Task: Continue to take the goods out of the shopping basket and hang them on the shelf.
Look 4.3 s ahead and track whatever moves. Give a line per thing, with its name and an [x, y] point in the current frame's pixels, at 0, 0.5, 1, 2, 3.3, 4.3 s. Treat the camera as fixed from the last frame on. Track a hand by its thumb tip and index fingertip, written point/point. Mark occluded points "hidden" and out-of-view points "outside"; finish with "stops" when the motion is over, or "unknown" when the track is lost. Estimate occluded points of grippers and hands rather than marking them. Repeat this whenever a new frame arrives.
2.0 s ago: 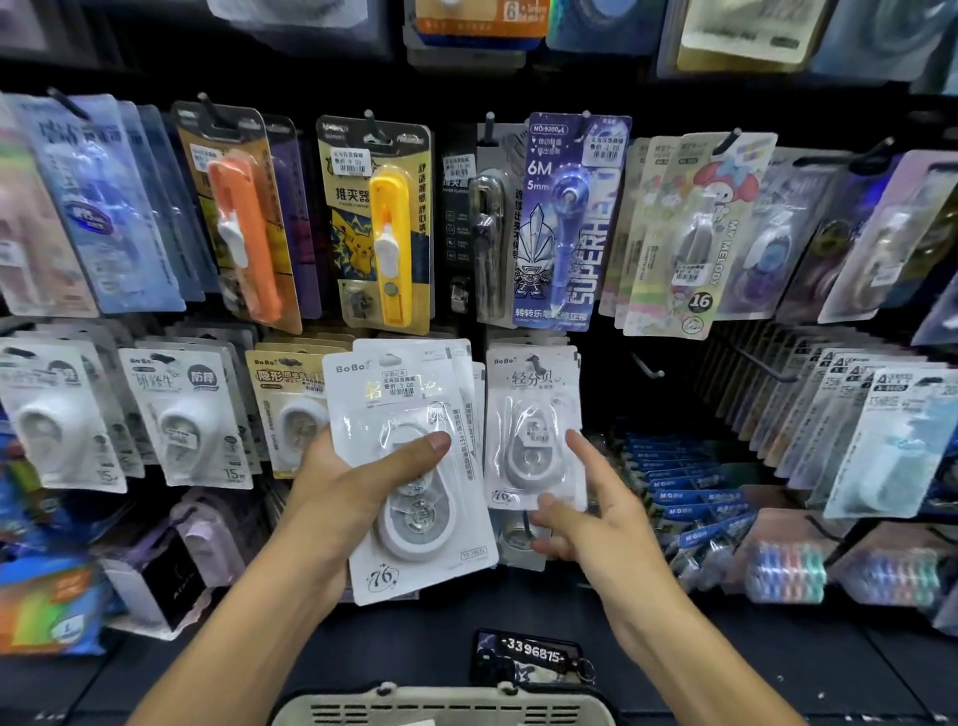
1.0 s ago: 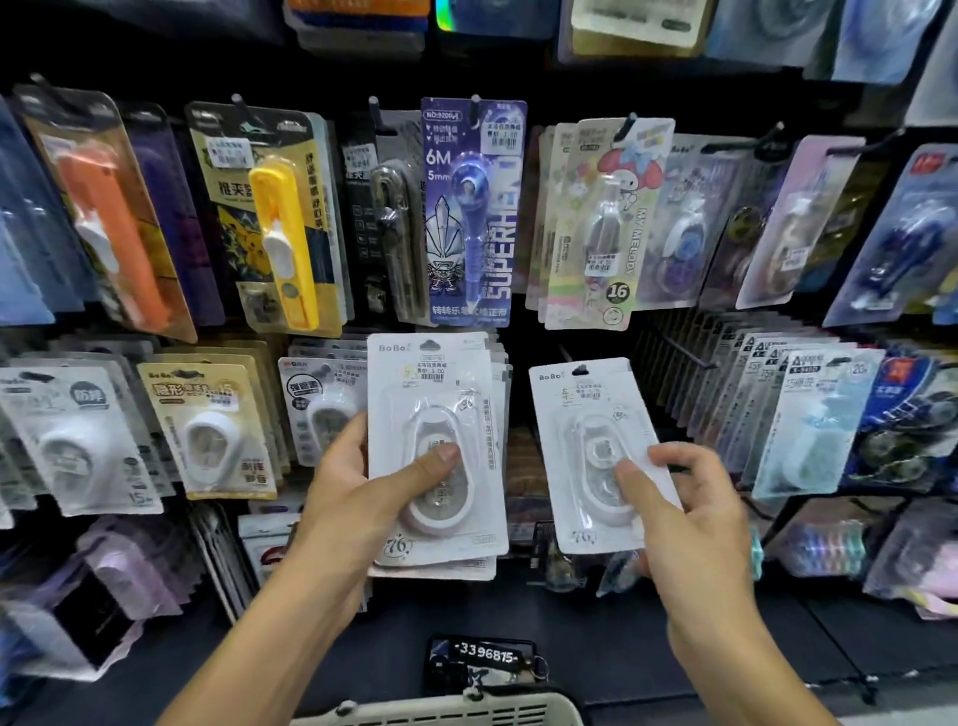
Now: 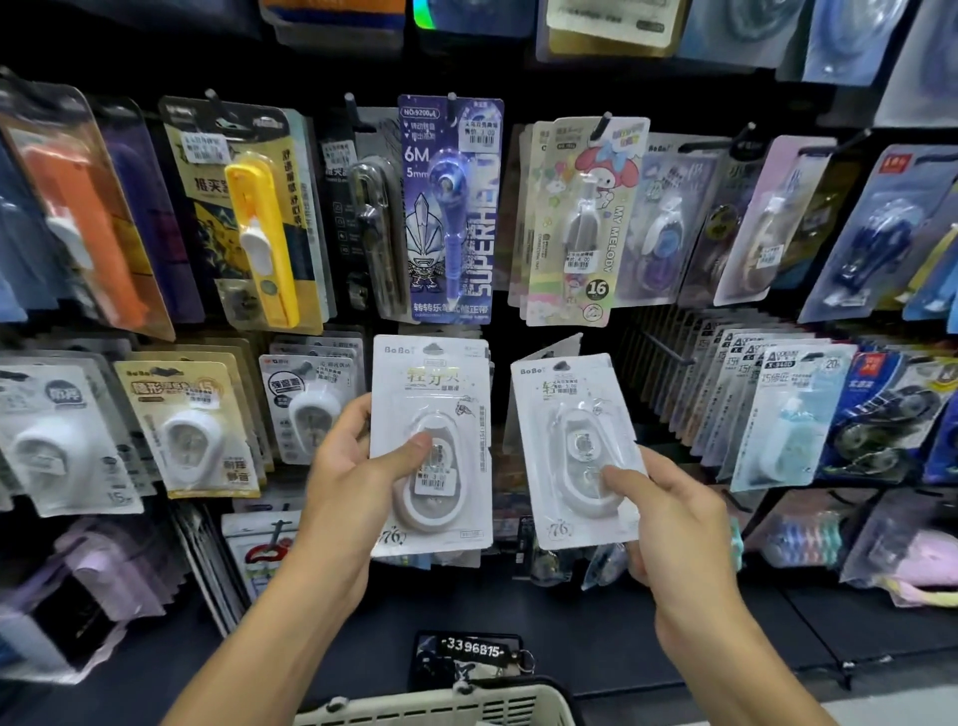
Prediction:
white correction tape pack: [576, 451] [545, 415] [517, 383] hidden hidden hidden
white correction tape pack: [431, 445] [523, 444] [579, 449] [553, 387] stops
green correction tape pack: hidden hidden hidden hidden [420, 719] [499, 466]
left hand: [430, 441]/[416, 397] [495, 442]/[492, 405] [458, 491]/[454, 409] outside outside/[401, 718] [502, 513]/[474, 448]
right hand: [599, 470]/[602, 435] [528, 477]/[551, 428] [591, 466]/[598, 429] outside [447, 703]/[451, 703] [547, 487]/[533, 470]

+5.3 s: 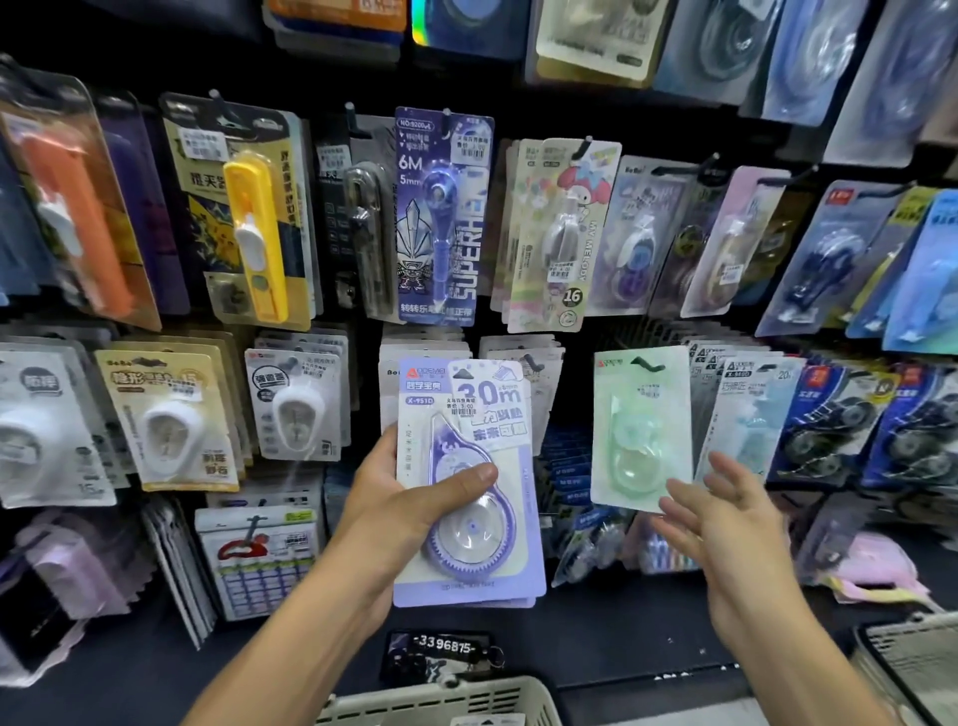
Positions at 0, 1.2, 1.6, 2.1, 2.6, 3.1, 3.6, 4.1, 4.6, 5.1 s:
green correction tape pack: [641, 430] [583, 379] hidden hidden hidden hidden hidden hidden hidden hidden
purple 30m correction tape pack: [467, 479] [635, 428] [599, 384] [599, 384] [599, 384] hidden hidden hidden hidden hidden
purple 30m correction tape pack: [472, 602] [475, 470] [537, 466] [658, 433] [613, 399] stops
purple 30m correction tape pack: hidden hidden hidden hidden hidden hidden hidden outside [457, 591] [553, 459]
pink correction tape pack: hidden hidden hidden hidden hidden hidden hidden hidden [417, 446] [471, 480]
pink correction tape pack: hidden hidden hidden hidden hidden hidden outside [439, 685] [356, 505] [420, 538]
left hand: [502, 489]/[461, 431] [477, 467]/[464, 428] [516, 458]/[517, 449] [446, 493]/[439, 412] outside outside outside outside/[411, 699] [463, 592]/[420, 530] [498, 488]/[472, 440]
right hand: [675, 474]/[702, 446] [682, 496]/[708, 468] [545, 507]/[538, 493] [680, 477]/[695, 470] [482, 690]/[481, 681] outside outside [445, 688]/[449, 690] [485, 564]/[506, 510] [577, 464]/[558, 444]

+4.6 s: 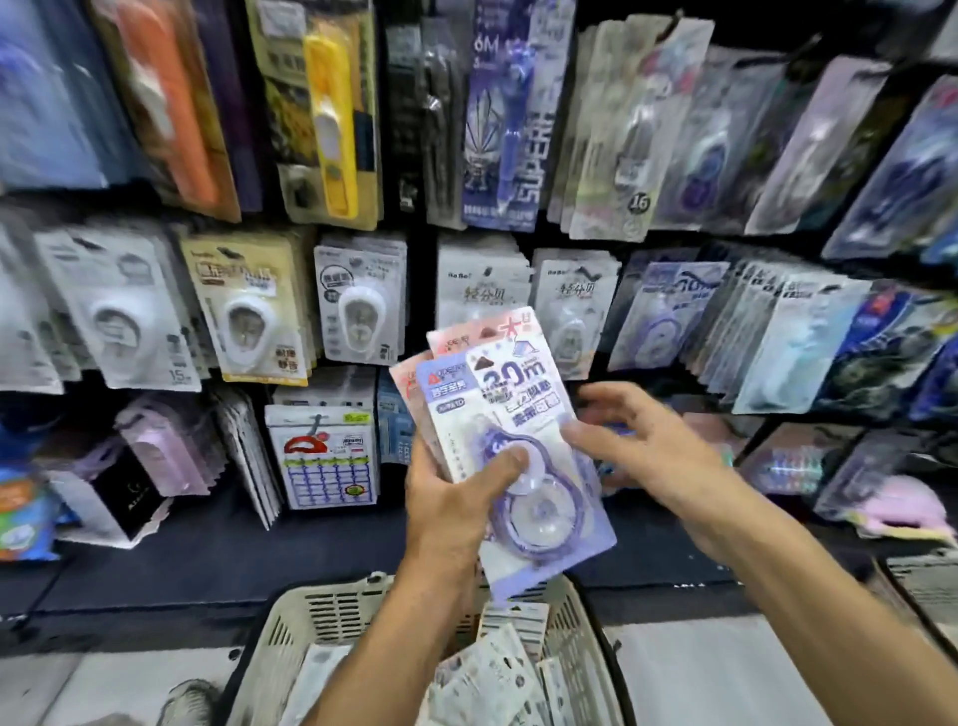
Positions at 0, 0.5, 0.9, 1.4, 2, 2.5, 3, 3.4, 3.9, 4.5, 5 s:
purple 30m correction tape pack: [516, 461] [611, 351] [727, 346] [714, 349] hidden hidden hidden hidden hidden hidden hidden
pink correction tape pack: [482, 332] [533, 365] [572, 344] [584, 357] [664, 332] [698, 343] hidden hidden hidden hidden hidden
pink correction tape pack: [415, 397] [470, 431] [490, 420] [499, 426] [538, 379] [530, 378] [651, 352] [665, 331] [656, 331] stops
white correction tape pack: hidden hidden hidden hidden hidden hidden hidden hidden hidden [502, 674] [474, 652]
left hand: [524, 460]/[481, 410] [562, 368]/[532, 332] [577, 353]/[546, 311] [588, 362]/[557, 323] [574, 351]/[554, 324] [557, 350]/[546, 324] [548, 361]/[531, 310] [519, 384]/[511, 312] [453, 606]/[458, 555] [378, 701]/[393, 686] [411, 653]/[408, 643]
right hand: [549, 432]/[564, 396] [638, 350]/[614, 341] [763, 333]/[775, 355] [755, 359]/[751, 359] [682, 360]/[678, 354] [734, 382]/[768, 359] [690, 367]/[693, 354] [726, 386]/[750, 364] [538, 560]/[531, 554] [513, 673]/[532, 659] [479, 630]/[484, 631]

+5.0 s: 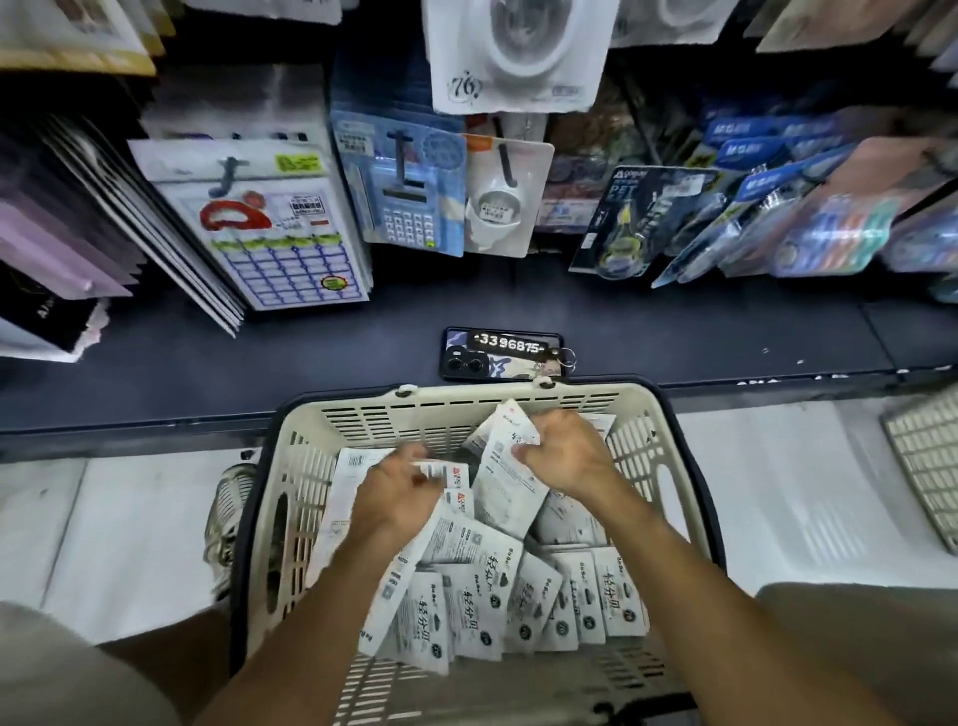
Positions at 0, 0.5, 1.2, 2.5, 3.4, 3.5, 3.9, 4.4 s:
purple 30m correction tape pack: hidden hidden [570, 204] [932, 58] outside stops
white correction tape pack: hidden hidden [534, 303] outside outside outside outside hidden
white correction tape pack: [509, 467] [633, 397] hidden outside outside outside outside outside
left hand: [435, 471]/[431, 459] [709, 534]/[675, 344] [638, 54]/[542, 25] unknown
right hand: [514, 447]/[519, 445] [676, 343]/[675, 367] [814, 232]/[749, 127] outside outside outside outside outside

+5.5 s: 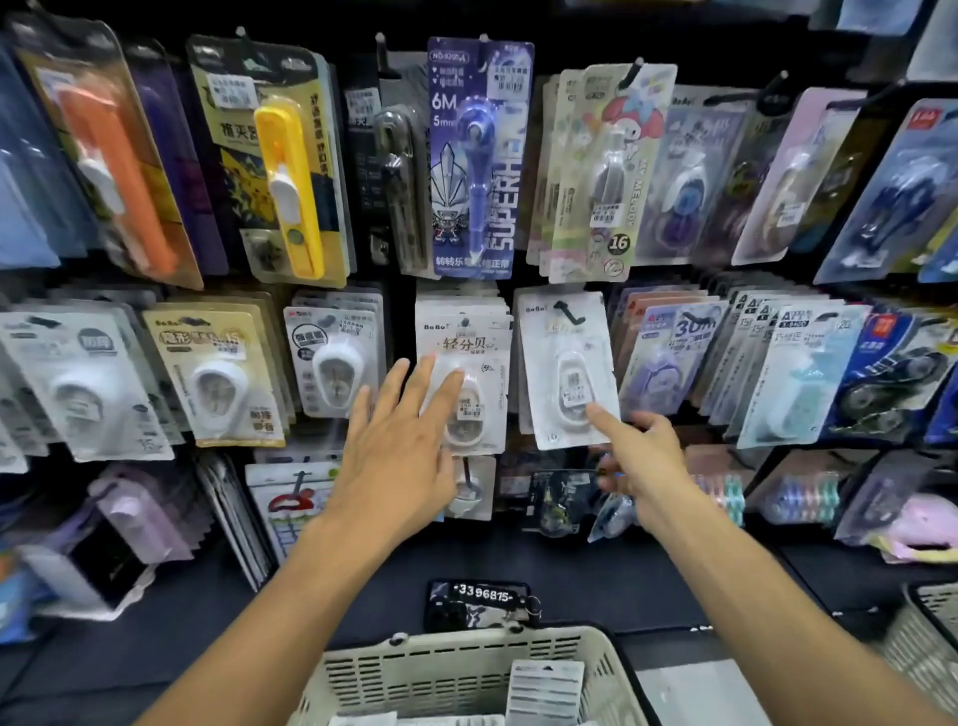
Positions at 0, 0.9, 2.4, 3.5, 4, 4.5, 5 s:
white correction tape pack: [569, 370] hidden [563, 346] stops
pink correction tape pack: hidden hidden hidden [459, 639] [460, 680] outside outside
blue 30m correction tape pack: hidden hidden outside outside outside outside [398, 710]
left hand: [446, 441]/[453, 359] outside outside [469, 655]/[480, 644] [441, 677]/[466, 681] [461, 701]/[451, 687] outside/[396, 707]
right hand: [584, 410]/[617, 420] outside [463, 721]/[475, 717] [529, 601]/[510, 645] [481, 679]/[498, 686] [485, 696]/[494, 717] outside

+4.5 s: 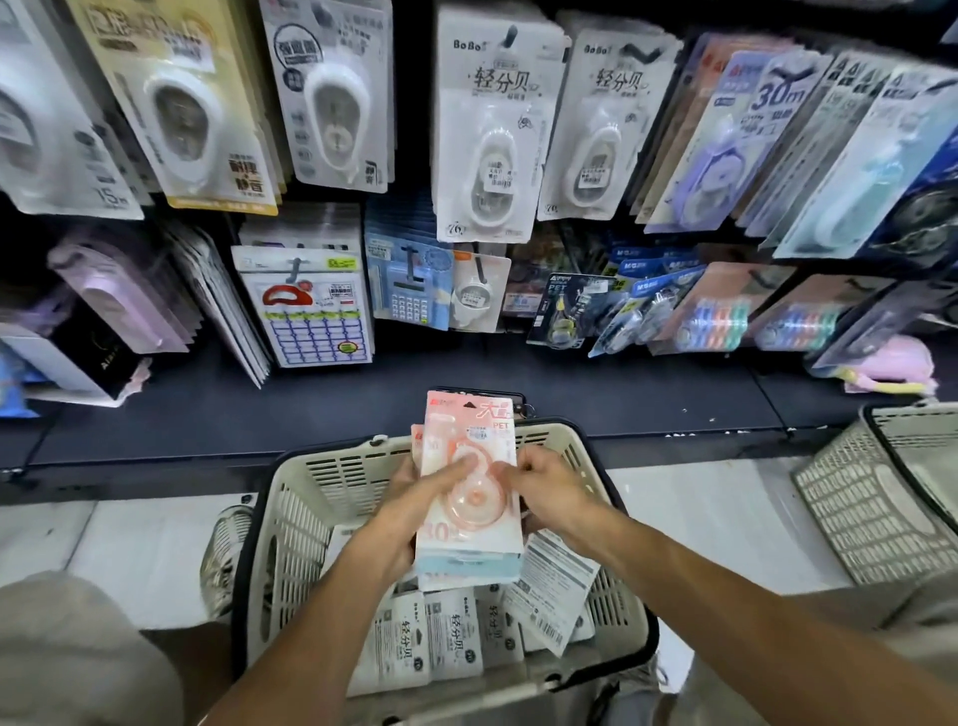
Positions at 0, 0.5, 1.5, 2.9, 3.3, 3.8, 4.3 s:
pink correction tape pack: [470, 482] [438, 507] [469, 454] [538, 115] [595, 153] [602, 175] [733, 108]
light blue correction tape pack: [551, 590] [549, 575] [556, 453] [900, 67] [890, 104] outside outside
blue 30m correction tape pack: [472, 569] [412, 472] [435, 406] [512, 272] [575, 290] [577, 306] [587, 202]
left hand: [477, 459]/[462, 455] [457, 526]/[409, 472] [500, 472]/[469, 420] [584, 106]/[515, 78] [642, 142]/[567, 112] [649, 155]/[573, 132] [598, 152]/[575, 128]
right hand: [494, 462]/[502, 477] [569, 522]/[548, 503] [555, 390]/[571, 400] [827, 166]/[826, 135] [850, 154]/[873, 152] [696, 161]/[689, 144] [764, 133]/[774, 120]

